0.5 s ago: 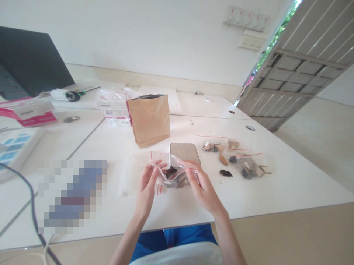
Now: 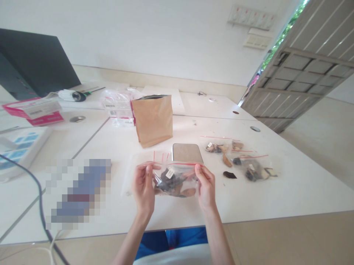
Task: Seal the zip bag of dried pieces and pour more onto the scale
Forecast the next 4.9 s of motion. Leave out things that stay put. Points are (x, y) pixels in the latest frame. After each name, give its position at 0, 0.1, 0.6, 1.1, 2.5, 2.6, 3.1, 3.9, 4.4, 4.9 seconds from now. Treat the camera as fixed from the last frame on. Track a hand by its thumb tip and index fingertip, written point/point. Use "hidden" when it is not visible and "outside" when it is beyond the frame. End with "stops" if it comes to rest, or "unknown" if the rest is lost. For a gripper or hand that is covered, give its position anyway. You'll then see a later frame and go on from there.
clear zip bag of dried pieces: (174, 180) (174, 181) (166, 180) (171, 182) (178, 187) (179, 187) (178, 187) (178, 189) (178, 191) (178, 193)
left hand: (149, 165)/(153, 167) (149, 165)/(152, 167) (143, 168)/(153, 172) (143, 168)/(151, 172) (158, 174)/(158, 176) (159, 174)/(159, 175) (160, 175)/(162, 176) (167, 180)/(166, 179) (167, 180)/(168, 181) (170, 183)/(171, 183)
right hand: (196, 163)/(190, 173) (195, 164)/(189, 174) (191, 168)/(186, 165) (195, 166)/(192, 170) (196, 174)/(195, 176) (196, 174)/(196, 176) (193, 176)/(190, 176) (193, 177)/(190, 174) (190, 180)/(189, 182) (186, 180)/(185, 184)

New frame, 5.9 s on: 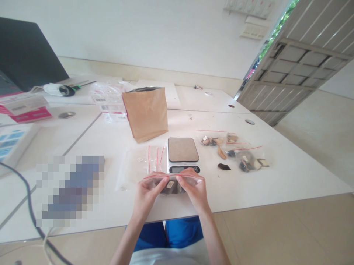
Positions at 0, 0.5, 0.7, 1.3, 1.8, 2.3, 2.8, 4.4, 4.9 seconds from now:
clear zip bag of dried pieces: (172, 186) (170, 185) (169, 185) (183, 180) (217, 142) (214, 140) stops
brown paper pouch: (146, 115) (146, 115) (146, 115) (146, 115) (146, 115) (146, 115) (149, 115) (161, 132) (155, 131)
dark dried piece: (224, 167) (224, 167) (224, 167) (224, 167) (224, 167) (221, 164) (222, 160) hidden hidden
left hand: (168, 177)/(170, 179) (169, 177)/(168, 180) (167, 175)/(166, 176) (149, 162)/(172, 170) (157, 166)/(171, 175) (154, 145)/(165, 156) (148, 86)/(148, 83) (155, 126)/(154, 134) (162, 137)/(150, 143)
right hand: (177, 175)/(174, 178) (171, 175)/(171, 177) (172, 176)/(170, 177) (207, 156)/(188, 172) (228, 132)/(230, 134) (217, 163)/(219, 157) (220, 160)/(220, 157) (169, 137)/(157, 136) unknown

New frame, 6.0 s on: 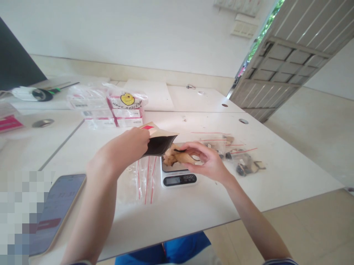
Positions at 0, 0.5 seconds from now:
right hand: (184, 165)/(180, 149) (185, 144)/(186, 141)

